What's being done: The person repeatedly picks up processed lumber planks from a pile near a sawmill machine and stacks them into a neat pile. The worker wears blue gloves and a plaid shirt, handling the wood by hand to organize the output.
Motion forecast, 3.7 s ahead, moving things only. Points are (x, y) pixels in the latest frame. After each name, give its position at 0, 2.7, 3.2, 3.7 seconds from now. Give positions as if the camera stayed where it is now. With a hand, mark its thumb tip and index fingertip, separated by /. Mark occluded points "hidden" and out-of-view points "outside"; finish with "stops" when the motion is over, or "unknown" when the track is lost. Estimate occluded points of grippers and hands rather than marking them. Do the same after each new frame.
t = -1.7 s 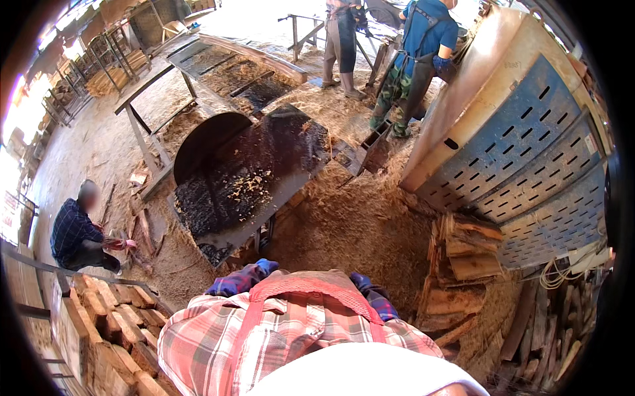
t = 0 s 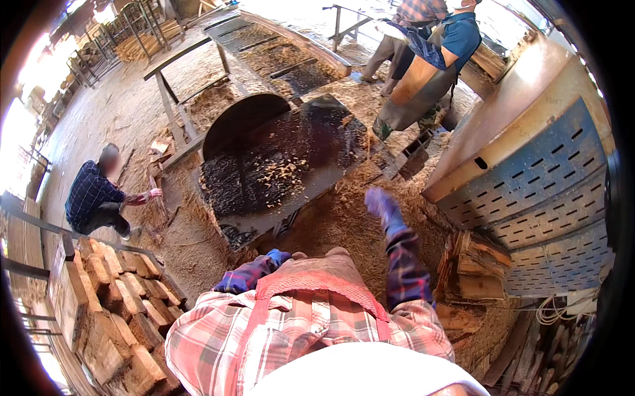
left hand: (291, 266)/(291, 262) (297, 270)/(295, 273) (271, 267)/(267, 266) (300, 251)/(296, 249)
right hand: (374, 190)/(373, 197) (341, 260)/(343, 261) (358, 246)/(359, 244) (414, 39)/(405, 36)

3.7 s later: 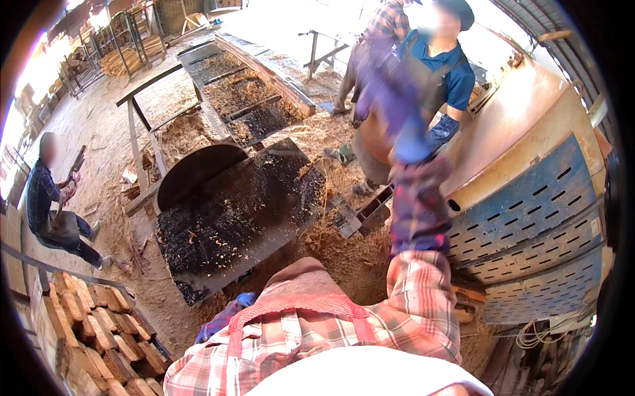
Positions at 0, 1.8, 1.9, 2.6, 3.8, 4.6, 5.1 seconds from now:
orange wood slab with bark edge: hidden hidden hidden hidden (350, 67) (350, 67) (310, 161)
left hand: (258, 302)/(255, 299) (277, 274)/(278, 270) (275, 275)/(276, 271) (247, 319)/(248, 315) (248, 256)/(238, 250) (265, 248)/(262, 249) (322, 214)/(318, 221)
right hand: (369, 94)/(359, 89) (344, 260)/(337, 259) (340, 260)/(333, 260) (275, 284)/(272, 288) (270, 293)/(269, 294) (275, 215)/(271, 213) (317, 166)/(327, 159)

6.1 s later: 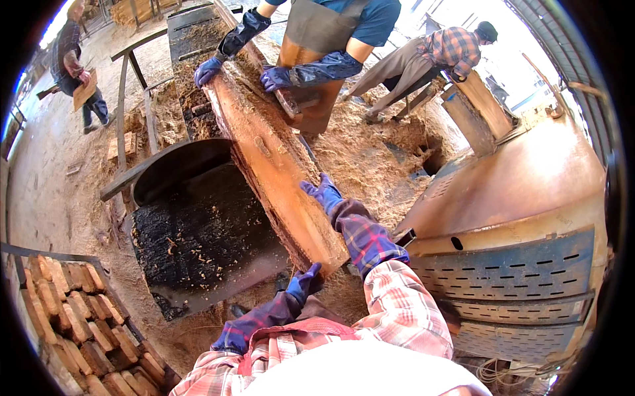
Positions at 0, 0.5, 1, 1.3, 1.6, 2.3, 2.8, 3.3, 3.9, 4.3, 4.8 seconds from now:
orange wood slab with bark edge: (296, 203) (234, 249) (252, 339) (352, 383) (424, 384) (422, 343) (422, 343) (422, 343) hidden hidden hidden
wide sawdust-covered wood slab: hidden (188, 115) (188, 115) (188, 115) (188, 115) (282, 210) (237, 262) (200, 270) (200, 274) (201, 271) (223, 320)
narrow wood offcut with bark: hidden hidden hidden hidden hidden hidden hidden hidden (258, 169) (223, 229) (243, 306)
left hand: (317, 265)/(319, 267) (257, 296)/(259, 304) (203, 323)/(221, 317) (340, 343)/(344, 341) (444, 380)/(451, 368) (258, 261)/(252, 248) (215, 313)/(209, 302) (226, 297)/(207, 280) (174, 311)/(167, 306) (185, 306)/(197, 302) (179, 323)/(203, 322)
right hand: (304, 183)/(319, 174) (251, 222)/(276, 202) (268, 325)/(270, 305) (334, 381)/(341, 374) outside/(416, 390) (305, 258)/(311, 249) (263, 309)/(274, 293) (247, 302)/(245, 295) (280, 212)/(289, 204) (245, 255)/(250, 242) (262, 348)/(270, 330)

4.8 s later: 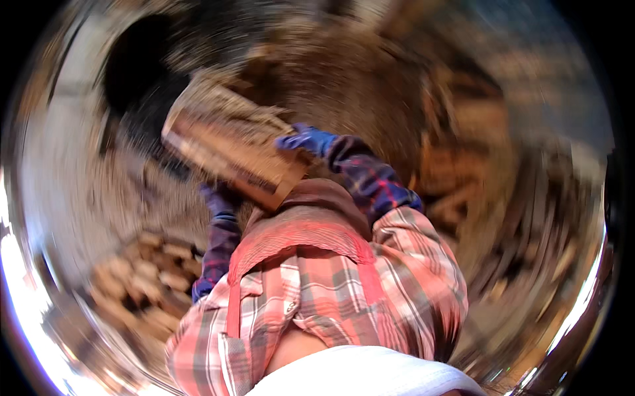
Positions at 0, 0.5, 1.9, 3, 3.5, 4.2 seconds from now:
wide sawdust-covered wood slab: (233, 144) (444, 170) (485, 106) (485, 106) hidden hidden
narrow wood offcut with bark: (243, 114) (463, 175) hidden hidden hidden hidden
left hand: (201, 184)/(227, 169) (462, 108)/(464, 109) (200, 101)/(197, 101) (209, 88)/(201, 97) (202, 50)/(210, 56) (282, 17)/(287, 33)
right hand: (284, 144)/(291, 130) (443, 209)/(444, 200) (293, 100)/(294, 105) outside unknown

